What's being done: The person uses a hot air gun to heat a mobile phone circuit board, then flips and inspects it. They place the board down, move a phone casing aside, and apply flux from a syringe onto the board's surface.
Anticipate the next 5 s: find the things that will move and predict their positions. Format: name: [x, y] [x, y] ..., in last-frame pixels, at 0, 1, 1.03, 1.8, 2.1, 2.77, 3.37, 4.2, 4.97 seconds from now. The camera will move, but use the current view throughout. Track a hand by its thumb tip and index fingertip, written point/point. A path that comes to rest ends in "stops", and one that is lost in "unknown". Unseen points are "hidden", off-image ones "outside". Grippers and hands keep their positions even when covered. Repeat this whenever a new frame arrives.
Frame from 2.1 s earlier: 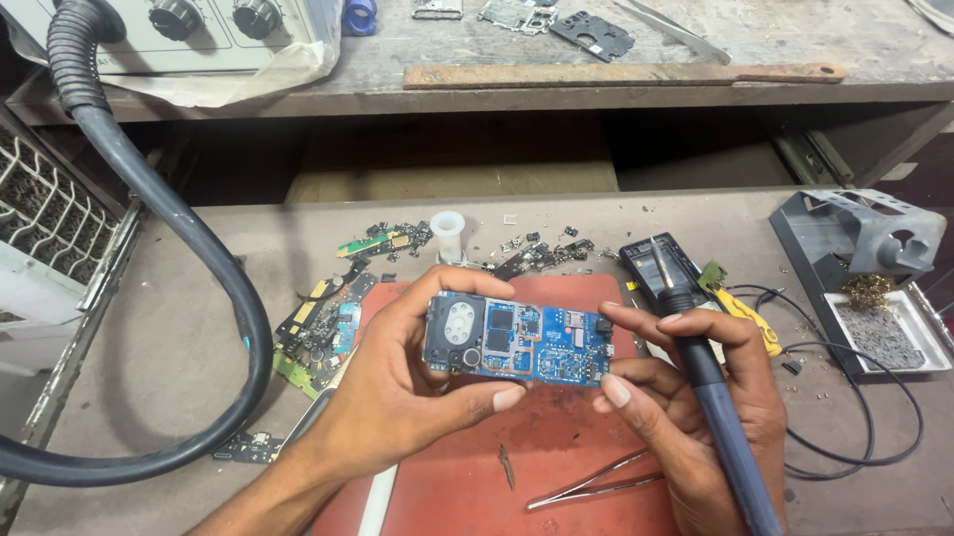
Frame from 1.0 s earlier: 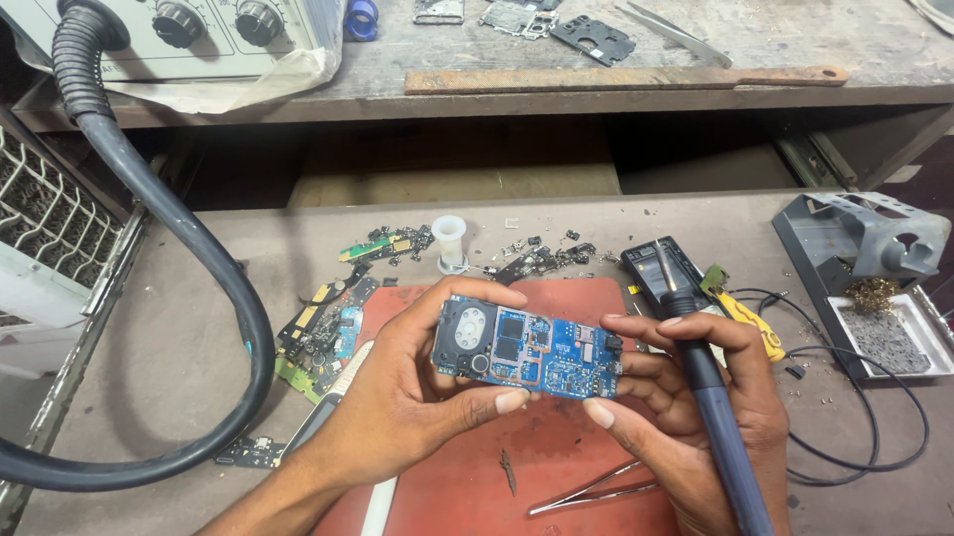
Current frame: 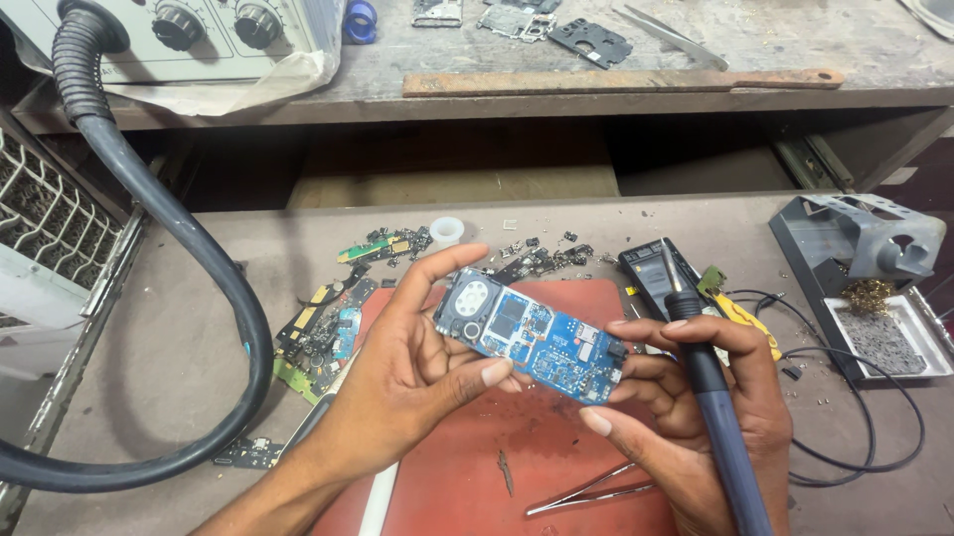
blue phone circuit board: [531, 337] [528, 343] [528, 342] [526, 338] [509, 343] [454, 377] [485, 362] [513, 297] [539, 272]
dark blue soldering iron: [714, 396] [680, 409] [681, 408] [649, 392] [620, 393] [535, 411] [571, 400] [616, 367] [642, 346]
left hand: [501, 367]/[487, 251] [488, 344]/[490, 253] [488, 344]/[491, 253] [484, 341]/[486, 248] [477, 352]/[472, 252] [406, 370]/[417, 308] [461, 402]/[443, 280] [494, 349]/[469, 225] [526, 318]/[489, 198]
right hand: [601, 411]/[671, 326] [581, 419]/[629, 351] [581, 421]/[629, 351] [566, 420]/[611, 348] [547, 426]/[585, 372] [524, 414]/[503, 402] [540, 406]/[520, 389] [551, 364]/[577, 319] [584, 343]/[604, 299]

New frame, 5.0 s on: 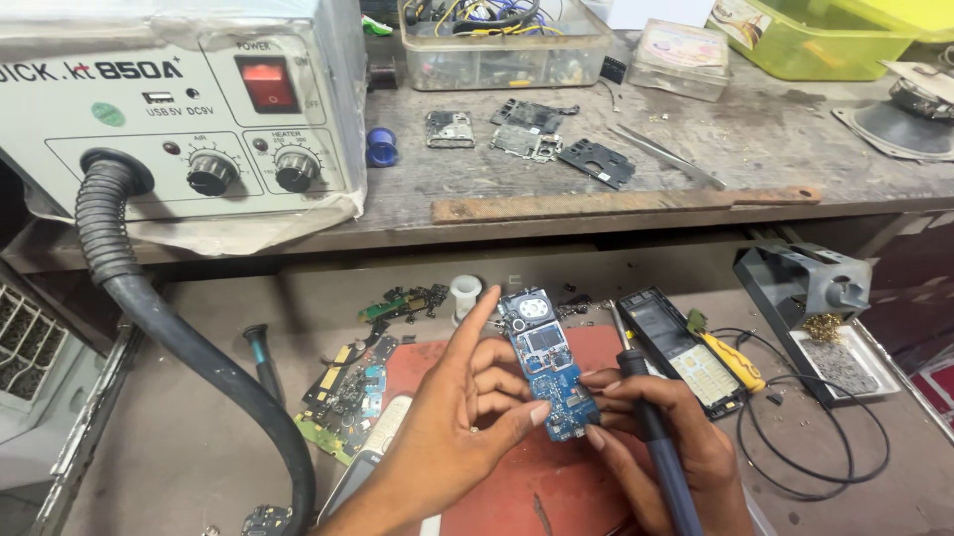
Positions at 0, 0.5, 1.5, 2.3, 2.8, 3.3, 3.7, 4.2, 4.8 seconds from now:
blue phone circuit board: [549, 363] [549, 368] [526, 368] [525, 361] [541, 350] [549, 349] [556, 344] [565, 342] [566, 332]
dark blue soldering iron: [657, 436] [654, 441] [616, 432] [619, 431] [637, 423] [645, 424] [652, 420] [688, 415] [688, 396]
left hand: [542, 416]/[493, 289] [544, 431]/[497, 299] [515, 431]/[477, 306] [514, 423]/[480, 299] [453, 308]/[490, 289] [456, 286]/[501, 284] [545, 364]/[518, 275] [544, 365]/[523, 270] [539, 347]/[518, 261]
right hand: [598, 433]/[615, 388] [596, 438]/[612, 397] [565, 431]/[577, 395] [569, 423]/[579, 385] [583, 414]/[598, 377] [589, 410]/[611, 373] [594, 412]/[621, 375] [611, 419]/[650, 365] [606, 419]/[653, 355]

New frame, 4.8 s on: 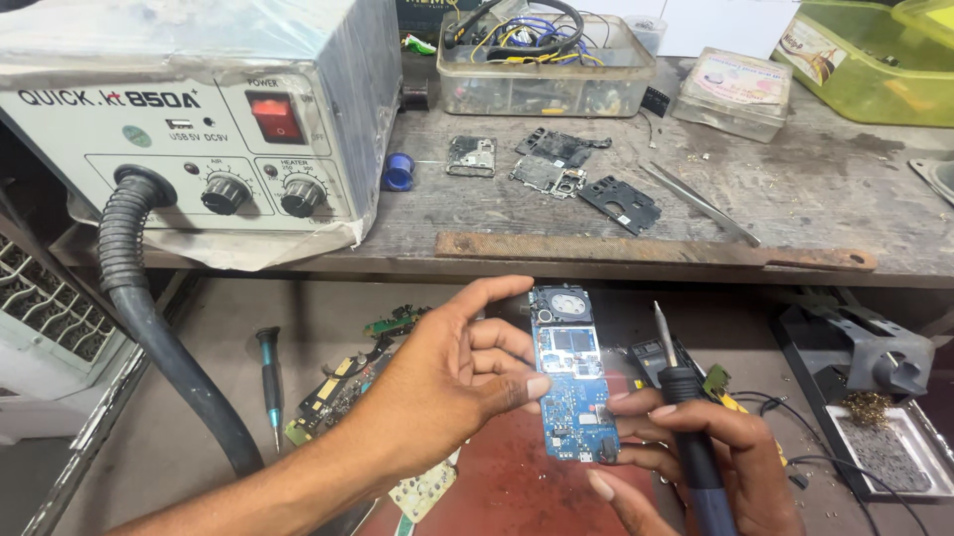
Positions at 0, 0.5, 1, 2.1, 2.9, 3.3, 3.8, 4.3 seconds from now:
blue phone circuit board: [574, 372] [589, 363] [591, 354] [597, 351] [587, 365] [573, 376] [579, 383] [586, 387]
dark blue soldering iron: [699, 462] [702, 454] [706, 446] [728, 439] [777, 451] [735, 499] [835, 451] [833, 416]
left hand: [541, 386]/[533, 291] [554, 380]/[556, 307] [552, 357]/[546, 304] [554, 360]/[552, 294] [541, 377]/[542, 303] [527, 386]/[528, 312] [526, 393]/[529, 318] [529, 395]/[532, 322]
right hand: [607, 470]/[665, 410] [622, 454]/[669, 409] [627, 442]/[668, 398] [633, 446]/[697, 389] [811, 437]/[736, 404] [759, 475]/[704, 426] [842, 414]/[796, 400] [834, 392]/[791, 372]

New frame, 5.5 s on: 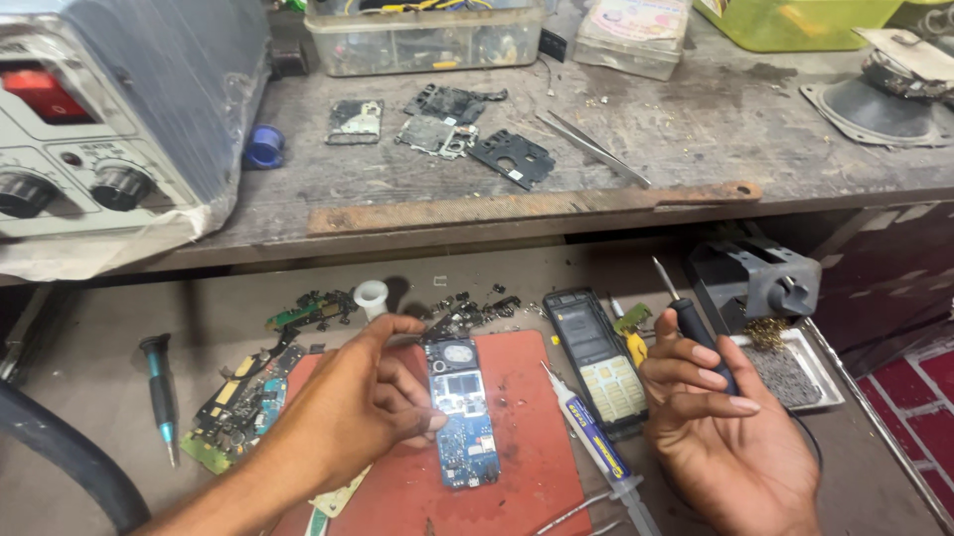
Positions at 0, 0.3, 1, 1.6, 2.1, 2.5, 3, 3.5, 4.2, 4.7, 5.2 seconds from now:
dark blue soldering iron: [714, 362] [716, 366] [734, 387] [723, 380] [746, 394] [757, 358] [750, 349] [737, 365] [713, 372] stops
black phone casing with keypad: [599, 362] [599, 362] [599, 362] [599, 362] [599, 362] [599, 362] [599, 362] [580, 320] [567, 320] [580, 365] [580, 365]
yellow screwdriver: [637, 348] [637, 348] hidden hidden hidden hidden hidden [635, 405] hidden hidden [625, 363]
small green circuit board strip: [630, 319] [630, 319] [630, 319] [630, 319] [630, 319] [630, 319] [622, 311] [612, 302] [611, 313] stops
thin black cable: [805, 439] [805, 439] [805, 439] [805, 439] [805, 439] [805, 439] [805, 439] [693, 466] [680, 477] [664, 462] [664, 462]
left hand: [446, 413]/[432, 331] [499, 391]/[493, 366] [734, 422]/[763, 381] [688, 393]/[703, 369] [697, 373]/[705, 359] [682, 435]/[705, 405] [679, 454]/[650, 397] [640, 463]/[622, 404] [628, 467]/[609, 427] [638, 458]/[641, 403] [539, 415]/[539, 301]
right hand: [721, 329]/[675, 313] [724, 335]/[677, 324] [752, 386]/[709, 367] [796, 491]/[734, 422] [723, 426]/[749, 391] [747, 400]/[770, 369] [744, 397]/[764, 367] [726, 403]/[745, 377] [700, 411]/[728, 380] [712, 410]/[730, 374] [659, 419]/[667, 377]

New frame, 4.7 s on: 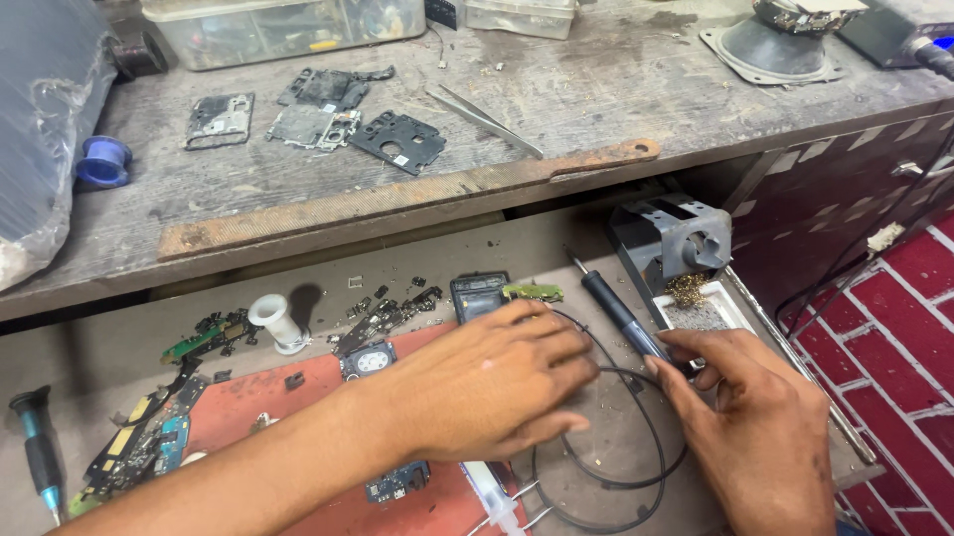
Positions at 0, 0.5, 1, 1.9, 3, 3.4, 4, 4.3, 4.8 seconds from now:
black phone casing with keypad: [484, 302] [484, 302] [484, 302] [484, 302] [526, 353] [524, 354] [503, 361] [489, 369] [482, 375]
left hand: [580, 432]/[581, 375] [479, 404]/[467, 288] [493, 398]/[475, 305] [412, 514]/[388, 330] [506, 303]/[497, 276] [504, 295]/[492, 286] [487, 294]/[469, 287] [467, 303]/[449, 294] [443, 316]/[472, 294]
right hand: [654, 369]/[667, 331] [603, 386]/[607, 343] [565, 391]/[556, 354] [497, 403]/[494, 359] [554, 444]/[542, 388] [545, 441]/[537, 396] [535, 447]/[523, 406] [521, 462]/[508, 418] [518, 464]/[510, 420]

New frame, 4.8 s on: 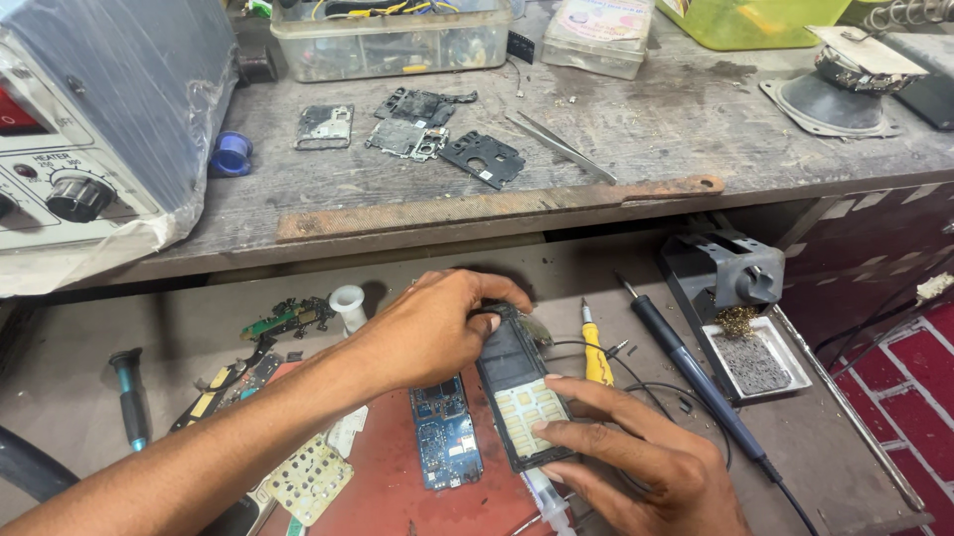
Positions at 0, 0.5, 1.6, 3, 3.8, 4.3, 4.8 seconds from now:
black phone casing with keypad: [523, 386] [507, 391] [566, 368] [656, 165] [640, 149] [636, 148] [640, 140]
left hand: [490, 325]/[518, 308] [476, 327]/[511, 315] [534, 288]/[529, 268] [627, 111]/[598, 96] [602, 116]/[584, 99] [608, 121]/[586, 117] [606, 285]/[609, 260]
right hand: [551, 477]/[547, 433] [547, 486]/[537, 438] [609, 471]/[596, 422] [683, 239]/[681, 193] [667, 199]/[670, 147] [663, 198]/[660, 152] [647, 340]/[649, 303]

